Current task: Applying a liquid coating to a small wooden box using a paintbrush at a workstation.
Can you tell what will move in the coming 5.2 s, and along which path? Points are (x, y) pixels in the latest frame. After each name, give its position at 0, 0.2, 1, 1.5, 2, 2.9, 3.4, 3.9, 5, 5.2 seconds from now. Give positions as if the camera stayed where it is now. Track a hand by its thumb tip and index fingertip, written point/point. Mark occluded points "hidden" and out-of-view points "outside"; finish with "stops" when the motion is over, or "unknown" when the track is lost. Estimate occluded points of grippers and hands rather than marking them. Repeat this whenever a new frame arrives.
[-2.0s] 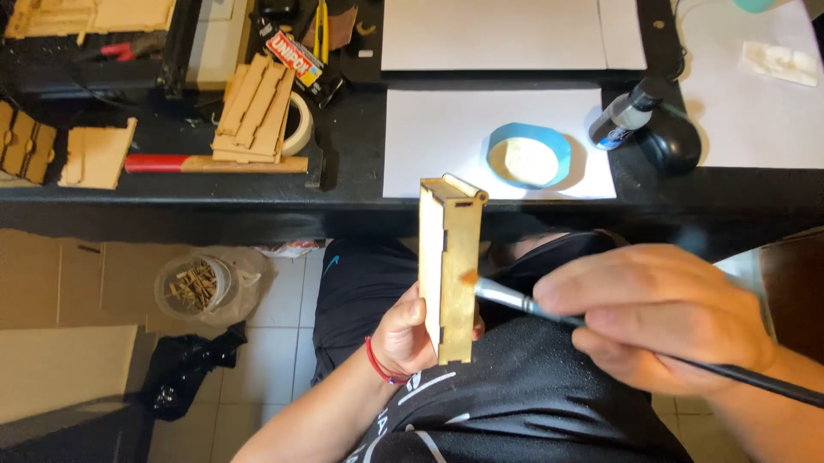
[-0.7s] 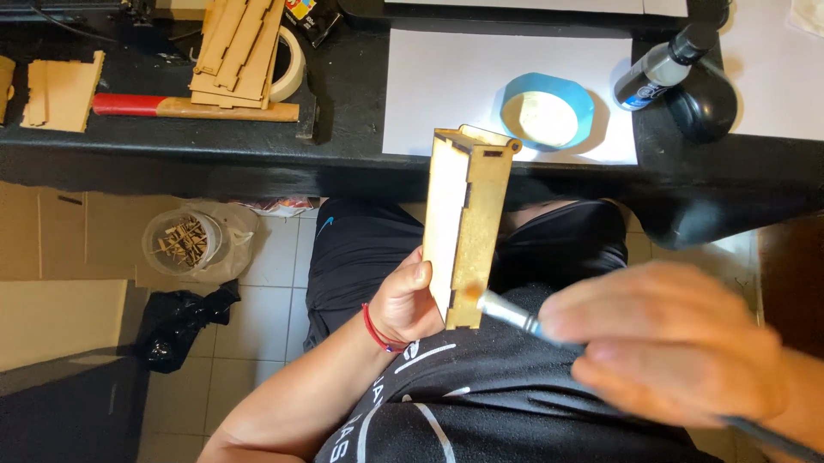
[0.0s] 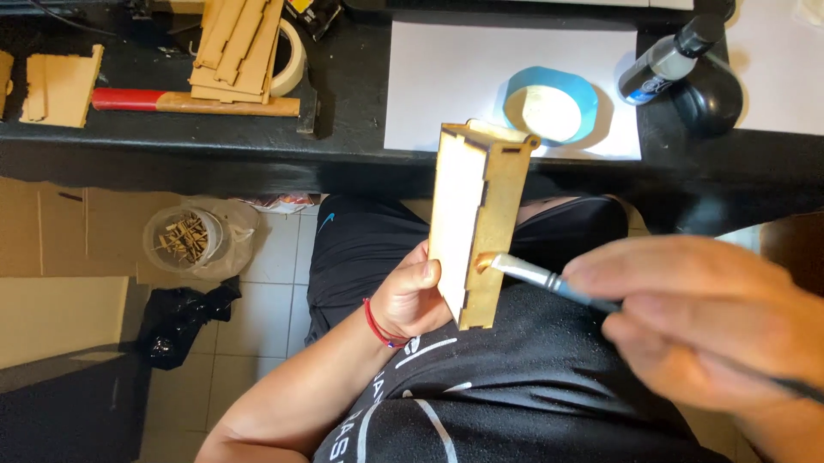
small wooden box: (476, 221) (475, 219) (480, 217) (477, 211) (482, 215) (495, 246) (496, 220) (444, 241) (425, 248) (456, 256)
black-handled paintbrush: (657, 328) (632, 392) (646, 361) (672, 348) (762, 245) outside (808, 277) (789, 243) (767, 99) (679, 156)
left hand: (439, 272)/(478, 238) (436, 269)/(478, 234) (442, 267)/(481, 234) (442, 263)/(481, 227) (453, 266)/(484, 230) (473, 276)/(464, 235) (458, 262)/(442, 227) (443, 270)/(389, 228) (416, 274)/(348, 214) (443, 282)/(349, 211)
right hand: (613, 337)/(629, 302) (576, 381)/(593, 348) (598, 370)/(618, 340) (625, 361)/(638, 331) (717, 253)/(749, 220) outside outside/(821, 273) outside/(794, 224) (729, 81)/(728, 98) (729, 130)/(712, 145)

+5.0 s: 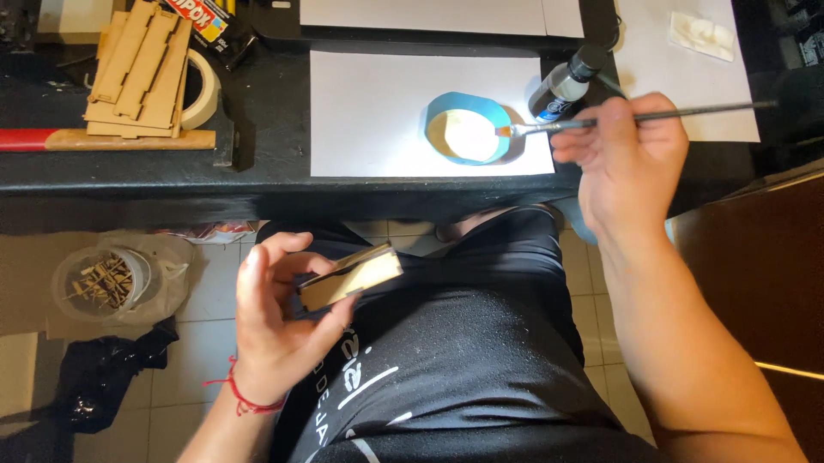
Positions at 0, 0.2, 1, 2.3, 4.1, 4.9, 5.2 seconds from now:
small wooden box: (352, 277) (379, 282) (384, 281) (379, 253) (397, 240) (431, 256) (427, 257)
black-handled paintbrush: (637, 117) (571, 171) (555, 276) (515, 358) (586, 341) (616, 332) (611, 338)
left hand: (348, 302)/(262, 252) (373, 309)/(258, 250) (393, 305)/(260, 252) (404, 272)/(311, 309) (387, 270)/(286, 318) (420, 274)/(335, 327) (420, 273)/(342, 330)
right hand: (606, 102)/(608, 117) (607, 147)/(595, 161) (534, 287)/(544, 265) (468, 340)/(486, 325) (514, 319)/(541, 301) (540, 317)/(565, 297) (537, 311)/(563, 295)

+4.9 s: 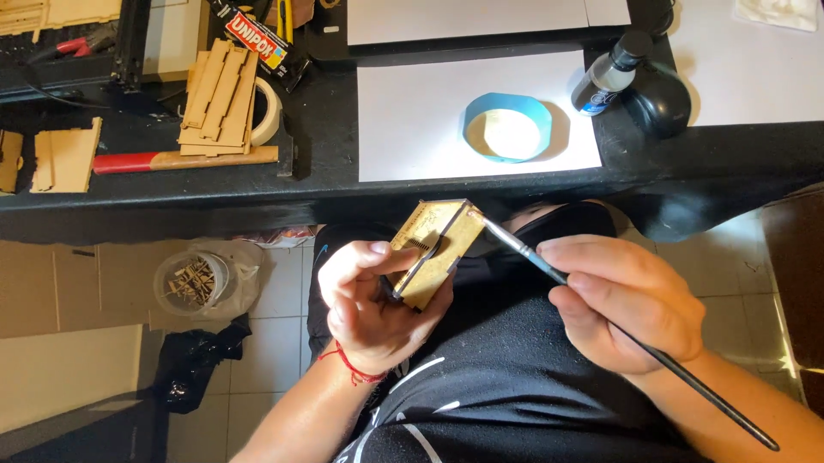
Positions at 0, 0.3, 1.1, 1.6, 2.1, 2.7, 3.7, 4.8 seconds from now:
small wooden box: (435, 251) (431, 251) (430, 251) (428, 249) (434, 246) (437, 251) (433, 247) (513, 234)
black-handled paintbrush: (618, 324) (610, 330) (600, 353) (575, 361) (573, 377) (625, 291) (618, 336) (644, 218)
left hand: (434, 269)/(336, 310) (434, 269)/(340, 312) (433, 269)/(349, 310) (447, 272)/(359, 298) (419, 283)/(396, 257) (441, 265)/(349, 291) (444, 265)/(399, 245) (456, 277)/(397, 174)
right hand: (543, 309)/(563, 288) (537, 303)/(560, 287) (534, 349)/(549, 327) (523, 367)/(530, 344) (513, 360)/(522, 335) (564, 261)/(586, 257) (548, 305)/(569, 292) (556, 262)/(623, 238)

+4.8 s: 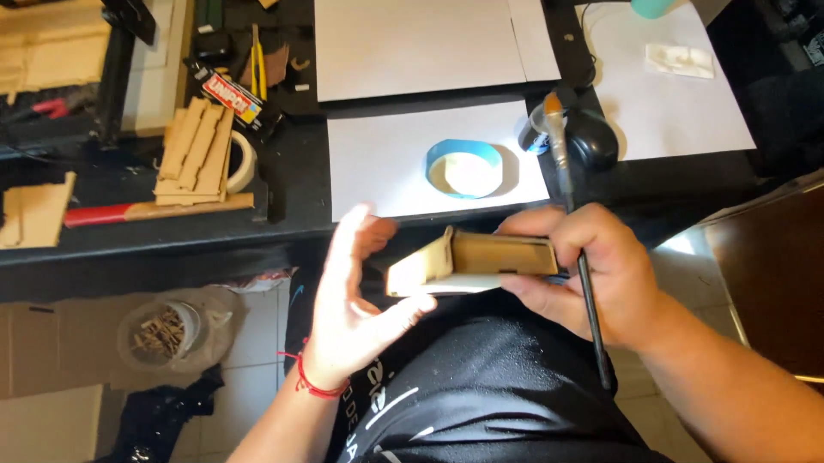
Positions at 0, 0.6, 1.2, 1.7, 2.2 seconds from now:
small wooden box: (474, 262) (397, 255) (411, 254) (422, 262) (424, 265)
black-handled paintbrush: (579, 242) (663, 200) (546, 266) (548, 278) (555, 306)
left hand: (427, 305)/(369, 214) (396, 279)/(397, 251) (411, 273)/(413, 239) (428, 291)/(421, 248) (428, 292)/(420, 249)
right hand: (512, 284)/(565, 260) (636, 193)/(592, 184) (467, 240)/(462, 230) (463, 282)/(470, 260) (472, 294)/(473, 272)

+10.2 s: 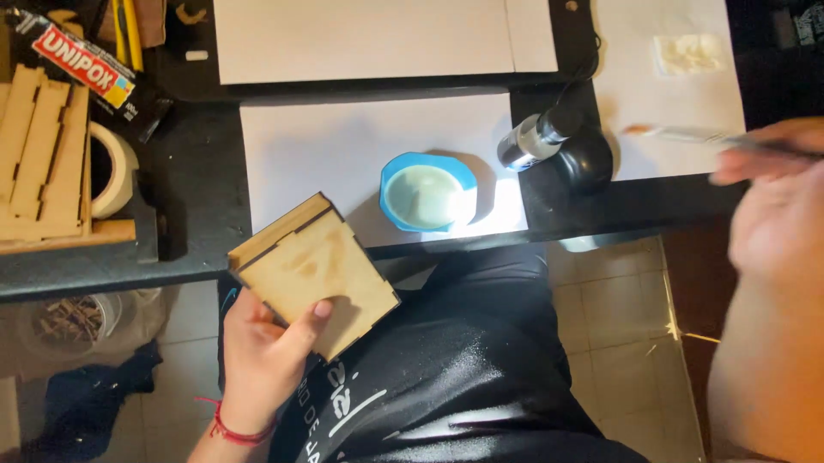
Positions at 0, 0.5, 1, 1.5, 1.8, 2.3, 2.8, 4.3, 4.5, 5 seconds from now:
small wooden box: (315, 275) (294, 295) (292, 305) (349, 315) (358, 334) (336, 351) (336, 350) (360, 385) (358, 390) (334, 355)
black-handled paintbrush: (734, 143) (527, 200) (560, 183) (558, 193) (536, 283) outside outside outside outside outside
left hand: (322, 304)/(311, 272) (302, 325)/(288, 289) (298, 335)/(293, 293) (343, 335)/(352, 292) (348, 372)/(358, 309) (328, 391)/(337, 321) (329, 391)/(336, 329) (348, 428)/(352, 364) (345, 438)/(351, 358) (351, 424)/(329, 338)
right hand: (771, 187)/(734, 167) (487, 192)/(487, 185) (535, 173)/(522, 187) (590, 179)/(553, 191) (507, 278)/(485, 273) outside/(480, 443) (466, 452)/(457, 424) outside outside/(515, 454) outside/(454, 457)

